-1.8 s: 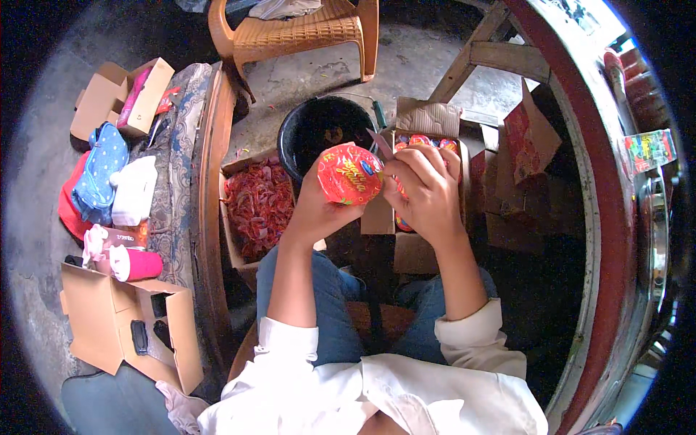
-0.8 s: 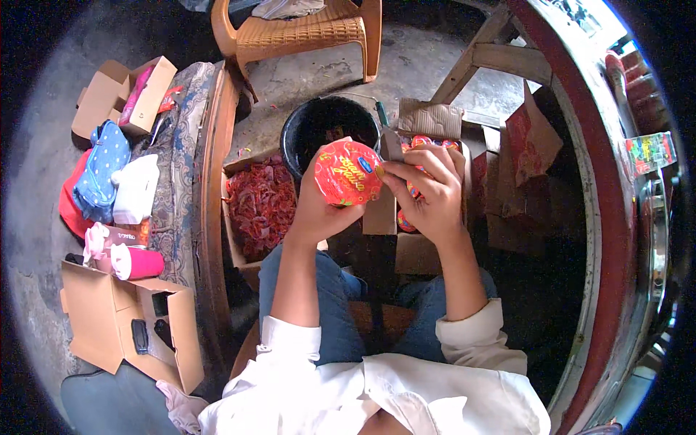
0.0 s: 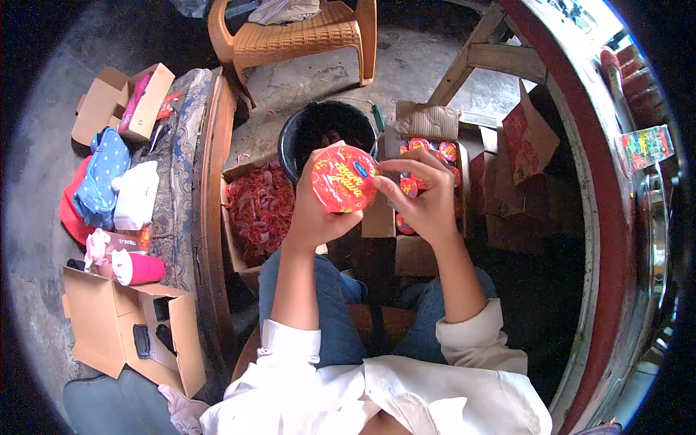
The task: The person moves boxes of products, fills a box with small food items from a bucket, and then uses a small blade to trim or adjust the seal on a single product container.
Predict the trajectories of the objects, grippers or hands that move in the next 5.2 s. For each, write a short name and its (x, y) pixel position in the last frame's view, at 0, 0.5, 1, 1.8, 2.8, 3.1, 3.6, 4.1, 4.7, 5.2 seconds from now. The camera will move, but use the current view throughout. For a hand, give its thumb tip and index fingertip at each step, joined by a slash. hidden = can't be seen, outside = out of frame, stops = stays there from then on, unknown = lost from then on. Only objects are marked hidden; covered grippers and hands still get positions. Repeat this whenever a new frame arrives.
red Asam Jawa drink cup: (345, 179) (348, 179) (358, 190) (173, 209) (200, 183) (299, 158) (338, 166) (334, 168) (333, 169) (339, 172)
small metal cutter blade: hidden hidden hidden (256, 188) (281, 163) (348, 137) (370, 146) (357, 153) (374, 156) (365, 157)
left hand: (361, 205)/(341, 151) (371, 197)/(347, 150) (385, 213)/(364, 161) (185, 190)/(170, 195) (222, 169)/(194, 171) (335, 165)/(289, 140) (369, 181)/(329, 142) (368, 185)/(326, 145) (364, 183)/(329, 144) (372, 189)/(335, 147)
right hand: (379, 181)/(387, 168) (385, 175)/(389, 172) (404, 156)/(408, 154) (261, 200)/(264, 197) (292, 176)/(291, 165) (357, 147)/(358, 142) (385, 161)/(384, 152) (384, 165)/(379, 157) (390, 169)/(389, 161) (390, 171)/(386, 163)

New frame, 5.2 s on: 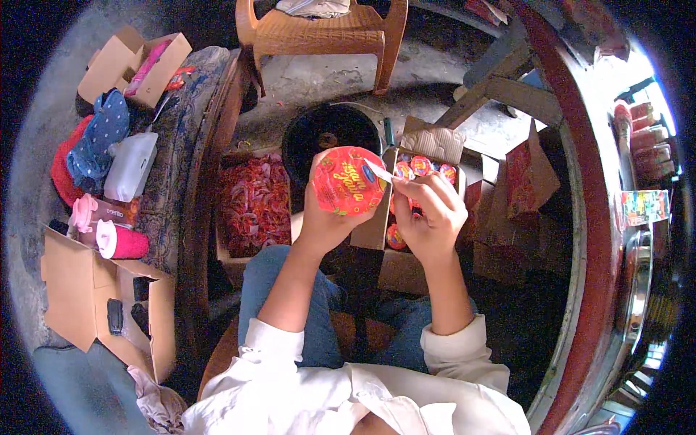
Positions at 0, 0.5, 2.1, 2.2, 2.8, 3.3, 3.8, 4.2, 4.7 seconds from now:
small metal cutter blade: (380, 172) (380, 162) (390, 168) (390, 165) (396, 166) (386, 161) (390, 164) (394, 166) (382, 166)
left hand: (379, 204)/(350, 156) (382, 213)/(356, 161) (372, 201)/(358, 165) (374, 200)/(360, 166) (370, 201)/(352, 159) (376, 212)/(340, 159) (378, 216)/(344, 159) (370, 208)/(350, 157) (363, 207)/(346, 161)

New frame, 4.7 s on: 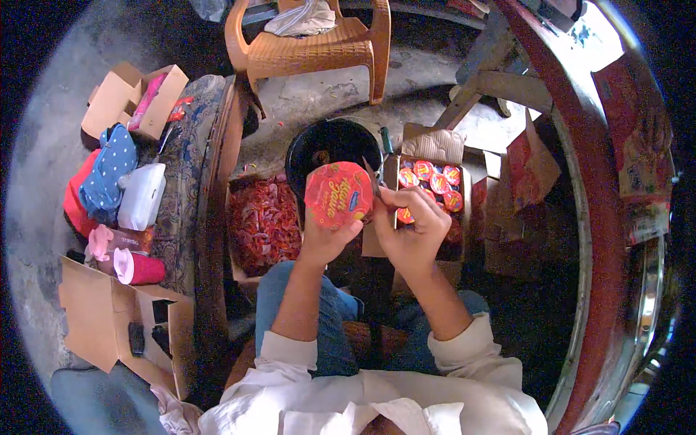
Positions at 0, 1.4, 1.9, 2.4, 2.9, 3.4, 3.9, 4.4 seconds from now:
small metal cutter blade: (372, 177) (384, 176) (377, 173) (378, 172) (380, 175) (384, 174) (384, 164) (375, 182)
left hand: (361, 218)/(342, 175) (373, 233)/(346, 174) (375, 225)/(340, 173) (370, 229)/(339, 175) (374, 212)/(343, 168) (377, 224)/(345, 171) (371, 223)/(342, 171) (349, 210)/(335, 167)

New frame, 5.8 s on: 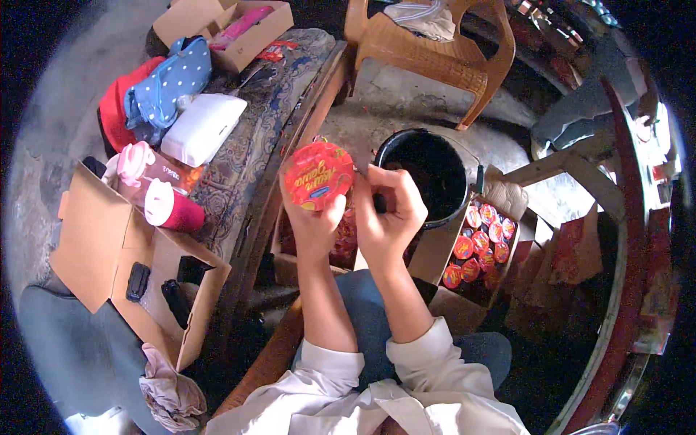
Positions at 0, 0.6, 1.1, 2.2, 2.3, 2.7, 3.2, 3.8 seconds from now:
red Asam Jawa drink cup: (319, 176) (319, 178) (323, 179) (325, 177) (322, 176) (324, 181) (331, 184) (327, 171)
small metal cutter blade: (361, 160) (361, 171) (363, 163) (361, 159) (357, 157) (357, 158) (359, 151) (358, 142)
left hand: (338, 193)/(305, 155) (331, 199)/(308, 155) (346, 195)/(309, 157) (345, 196)/(313, 156) (343, 197)/(310, 155) (349, 200)/(309, 157) (358, 206)/(319, 155) (356, 191)/(311, 154)
right hand: (360, 184)/(367, 175) (364, 194)/(371, 190) (364, 187)/(369, 181) (368, 180)/(372, 176) (363, 178)/(367, 173) (365, 181)/(368, 176) (372, 178)/(372, 168) (365, 166)/(368, 159)

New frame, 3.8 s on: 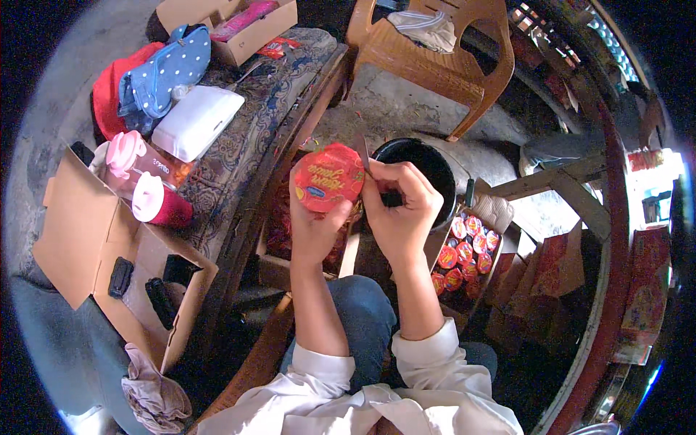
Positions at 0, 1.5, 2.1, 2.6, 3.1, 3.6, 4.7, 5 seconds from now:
small metal cutter blade: (363, 152) (356, 161) (365, 167) (359, 167) (366, 154) (362, 165) stops
left hand: (357, 201)/(312, 159) (354, 200)/(311, 160) (365, 204)/(321, 162) (361, 208)/(320, 162) (361, 201)/(319, 158) (362, 198)/(317, 156) (361, 205)/(323, 163) (366, 210)/(331, 163)
right hand: (368, 177)/(373, 170) (363, 179)/(366, 174) (378, 182)/(377, 174) (372, 184)/(368, 174) (375, 176)/(378, 170) (370, 183)/(372, 177) (381, 190)/(377, 180) (379, 182)/(377, 173)

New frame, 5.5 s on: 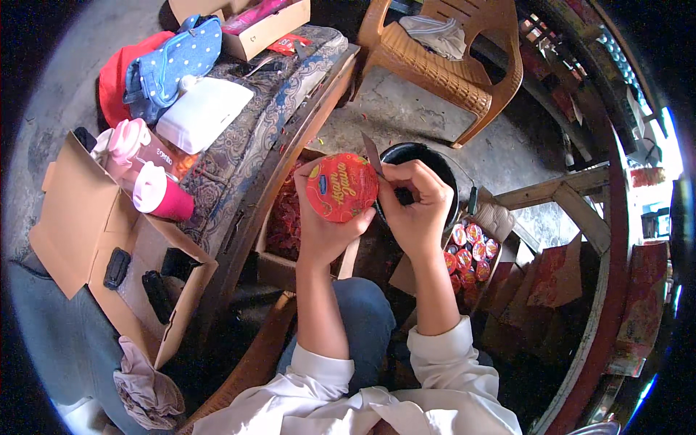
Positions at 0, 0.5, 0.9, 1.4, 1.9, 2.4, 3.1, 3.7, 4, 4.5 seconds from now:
red Asam Jawa drink cup: (341, 187) (337, 182) (338, 185) (345, 189) (328, 181) (329, 183) (325, 180) (326, 180) (321, 180) (327, 181)
small metal cutter blade: (373, 154) (374, 162) (372, 157) (374, 147) (364, 144) (359, 159) (365, 162) (366, 164) (359, 166) (359, 150)
left hand: (376, 208)/(330, 161) (374, 202)/(326, 155) (374, 205)/(333, 159) (374, 211)/(331, 159) (341, 189)/(314, 153) (298, 177)/(316, 155) (340, 187)/(317, 152) (344, 190)/(313, 151) (343, 192)/(312, 152) (352, 197)/(319, 157)
right hand: (383, 177)/(386, 171) (382, 183)/(384, 180) (379, 180)/(384, 175) (384, 179)/(386, 168) (370, 171)/(374, 163) (359, 186)/(367, 180) (364, 189)/(372, 183) (370, 187)/(374, 181) (363, 187)/(366, 183) (365, 180)/(369, 172)

